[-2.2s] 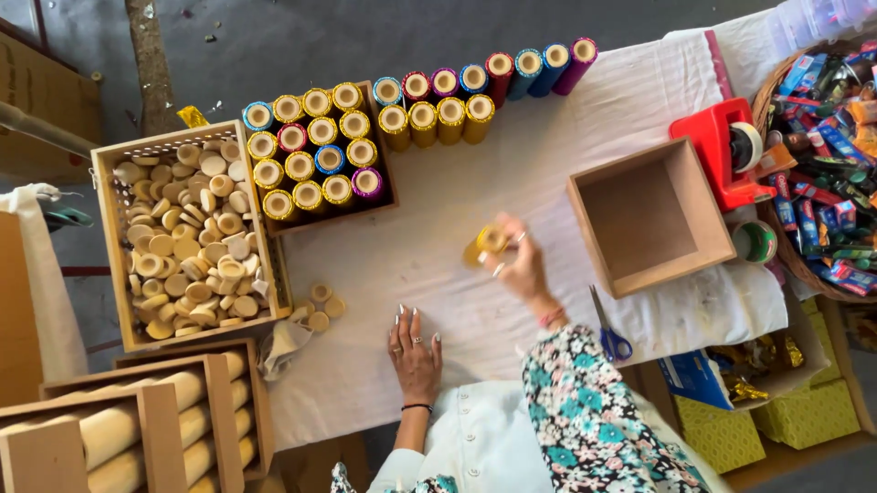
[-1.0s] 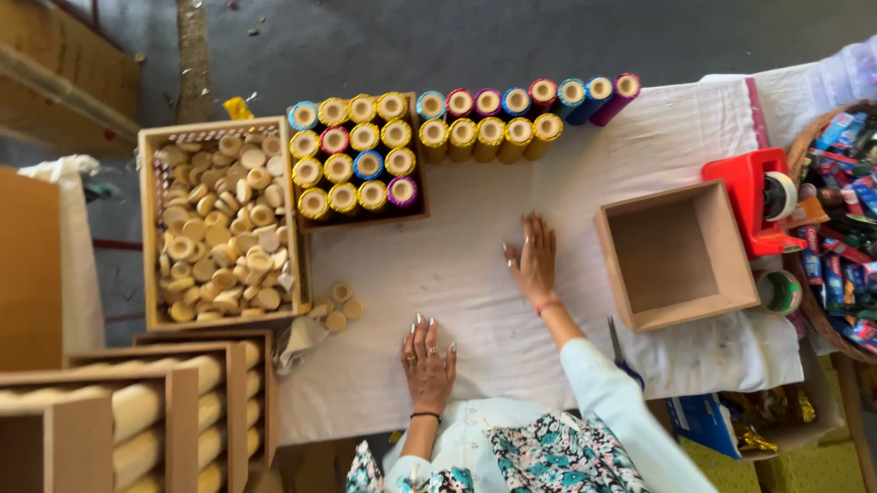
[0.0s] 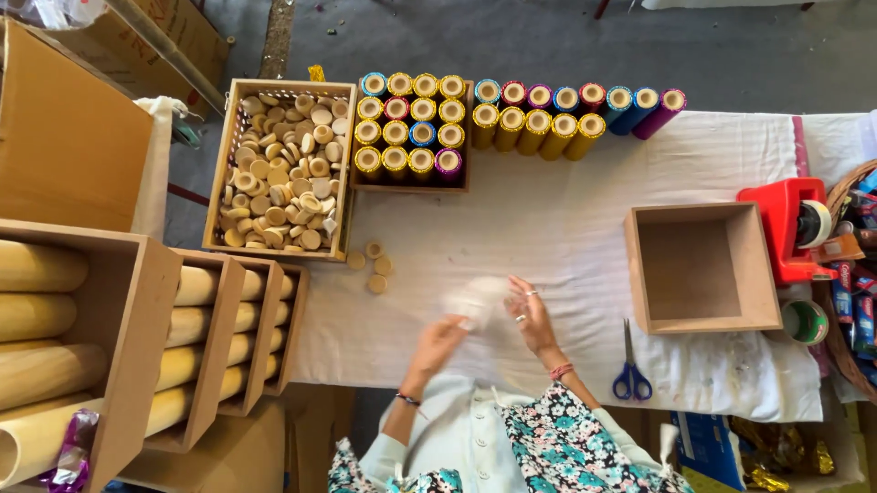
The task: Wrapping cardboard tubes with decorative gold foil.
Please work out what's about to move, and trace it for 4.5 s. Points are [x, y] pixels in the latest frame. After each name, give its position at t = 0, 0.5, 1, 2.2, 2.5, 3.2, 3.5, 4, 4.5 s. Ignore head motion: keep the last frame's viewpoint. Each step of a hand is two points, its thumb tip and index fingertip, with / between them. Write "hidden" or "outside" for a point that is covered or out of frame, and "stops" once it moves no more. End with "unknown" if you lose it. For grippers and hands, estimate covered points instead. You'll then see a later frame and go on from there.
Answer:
white cloth rag: [477, 301] [530, 312] [505, 296] [532, 289] [529, 289] [509, 281] [505, 274] [501, 278] [512, 274]
left hand: [464, 333]/[467, 322] [385, 293]/[379, 277] [481, 309]/[485, 287] [487, 303]/[504, 293] [494, 309]/[499, 286] [481, 298]/[487, 288] [483, 297]/[493, 292] [489, 291]/[489, 283] [504, 295]/[503, 278]
right hand: [507, 301]/[511, 280] [549, 302]/[531, 293] [503, 312]/[497, 300] [508, 312]/[509, 296] [504, 313]/[510, 296] [503, 315]/[501, 298] [500, 315]/[493, 293] [504, 311]/[517, 286] [513, 306]/[523, 291]

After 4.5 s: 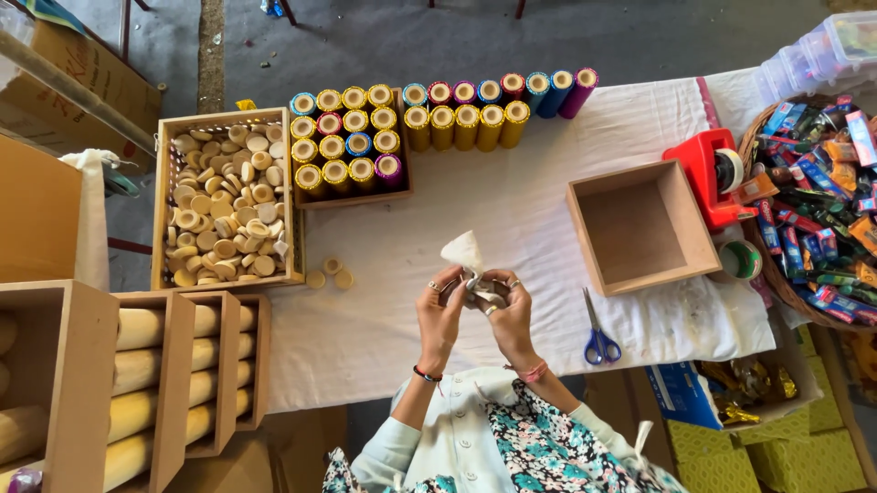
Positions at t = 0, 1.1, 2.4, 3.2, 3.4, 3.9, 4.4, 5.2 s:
white cloth rag: [467, 263] [600, 231] [509, 258] [461, 294] [453, 301] [467, 313] [467, 309] [516, 271]
beige cardboard tube: hidden outside [360, 276] [448, 294] [441, 290] [445, 288] [451, 290] [460, 276]
left hand: [463, 284]/[460, 268] [13, 448]/outside [331, 288]/[321, 277] [465, 276]/[446, 245] [448, 270]/[429, 241] [463, 280]/[446, 240] [465, 277]/[440, 225] [479, 284]/[448, 264]
right hand: [474, 294]/[481, 277] [634, 236]/[611, 220] [522, 288]/[521, 260] [445, 327]/[464, 277] [435, 324]/[454, 280] [446, 334]/[450, 297] [449, 332]/[449, 294] [527, 275]/[514, 269]

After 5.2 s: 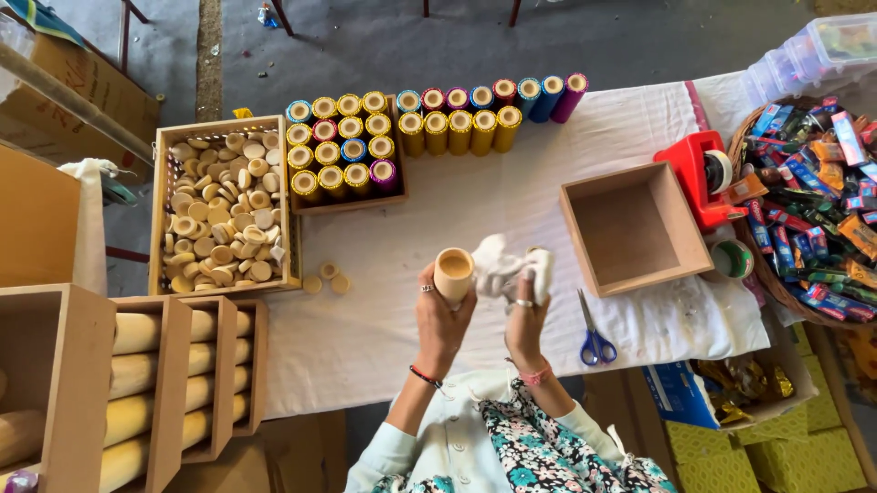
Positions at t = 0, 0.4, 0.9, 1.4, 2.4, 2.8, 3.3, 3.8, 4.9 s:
white cloth rag: [510, 270] [468, 278] [495, 272] [503, 256] [496, 259] [507, 261] [506, 272] [468, 260] [458, 280]
beige cardboard tube: [454, 274] [461, 284] [470, 296] [480, 281] [483, 285] [490, 296] [480, 285] [442, 259] [429, 289]
left hand: [472, 282]/[442, 262] [487, 313]/[479, 288] [482, 308]/[484, 310] [478, 304]/[466, 274] [464, 305]/[451, 258] [495, 330]/[476, 293] [494, 302]/[461, 268] [442, 276]/[460, 272] [434, 287]/[416, 271]
right hand: [521, 274]/[509, 268] [484, 275]/[479, 257] [513, 260]/[511, 251] [524, 252]/[523, 246] [522, 259]/[501, 254] [520, 265]/[505, 257] [512, 273]/[511, 257] [457, 296]/[459, 278] [445, 295]/[450, 279]

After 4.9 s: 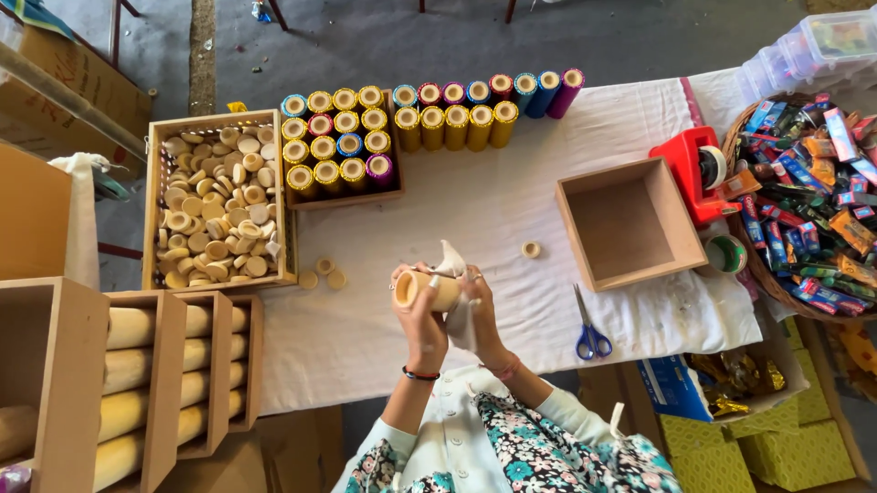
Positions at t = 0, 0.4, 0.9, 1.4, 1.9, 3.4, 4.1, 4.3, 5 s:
white cloth rag: [455, 281] [478, 334] [478, 264] [490, 266] [494, 281] [496, 311] [413, 348] [404, 352] hidden
beige cardboard tube: [426, 290] [460, 296] [472, 299] [473, 289] [444, 286] [529, 242] stops
left hand: [431, 288]/[413, 272] [480, 302]/[453, 283] [489, 327]/[466, 277] [465, 315]/[441, 267] [457, 311]/[438, 301] [440, 335]/[439, 312] [313, 433]/[302, 421] [289, 465]/[274, 457] [358, 492]/[344, 470]
right hand: [442, 296]/[447, 280] [470, 291]/[460, 287] [473, 280]/[472, 262] [481, 271]/[486, 259] [492, 277]/[496, 278] [485, 315]/[495, 300] [422, 342]/[416, 326] [419, 344]/[407, 328] [361, 272]/[351, 263]

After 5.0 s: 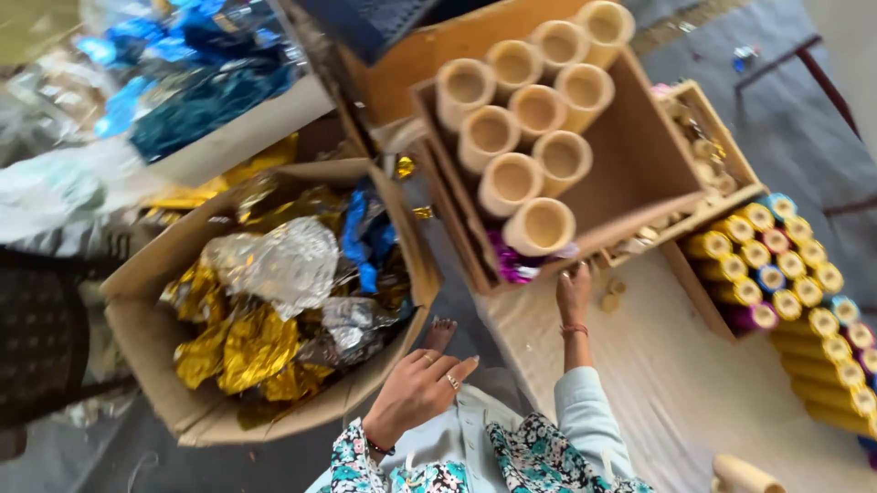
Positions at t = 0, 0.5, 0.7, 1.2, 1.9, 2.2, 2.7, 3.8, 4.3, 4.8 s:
gold and silver foil sheet: [278, 263] [278, 263] [278, 263] [266, 276] [379, 326] [397, 305] [441, 303] [624, 374] [675, 347] [680, 349]
crumpled gold and silver foil sheet: hidden hidden hidden hidden [313, 316] [310, 263] [314, 254] hidden hidden hidden
left hand: [452, 379]/[471, 361] [310, 348]/[284, 330] [319, 322]/[286, 300] [251, 328]/[243, 340] [298, 349]/[305, 326] [354, 311]/[313, 281] [337, 291]/[333, 270] unknown
right hand: [567, 267]/[570, 254] [551, 336]/[549, 326] [528, 346]/[520, 328] [512, 332]/[510, 323] [391, 328]/[388, 309] [426, 318]/[424, 299] [497, 326]/[496, 309] [596, 396]/[597, 389] [597, 373]/[595, 369] [697, 423]/[761, 457]

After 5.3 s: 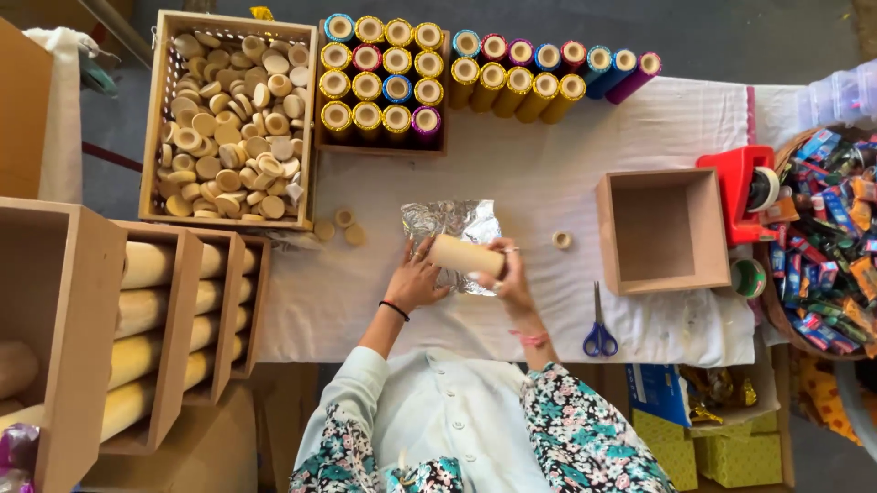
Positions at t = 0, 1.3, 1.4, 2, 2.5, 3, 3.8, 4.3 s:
beige cardboard tube: [467, 256] [458, 273] [457, 269] stops
gold and silver foil sheet: [451, 240] [449, 257] [449, 253] [453, 254] stops
left hand: [447, 290]/[446, 250] [439, 290]/[441, 280] [440, 286]/[442, 281] [437, 287]/[435, 280] [436, 273]/[433, 266] [448, 290]/[456, 271] [445, 283]/[458, 257] [447, 278]/[455, 257]
right hand: [475, 275]/[488, 246] [470, 276]/[465, 262] [466, 273]/[464, 262] [460, 293]/[462, 261] [470, 273]/[467, 262] [470, 265]/[468, 258] [468, 239]/[480, 219] [469, 239]/[469, 235]

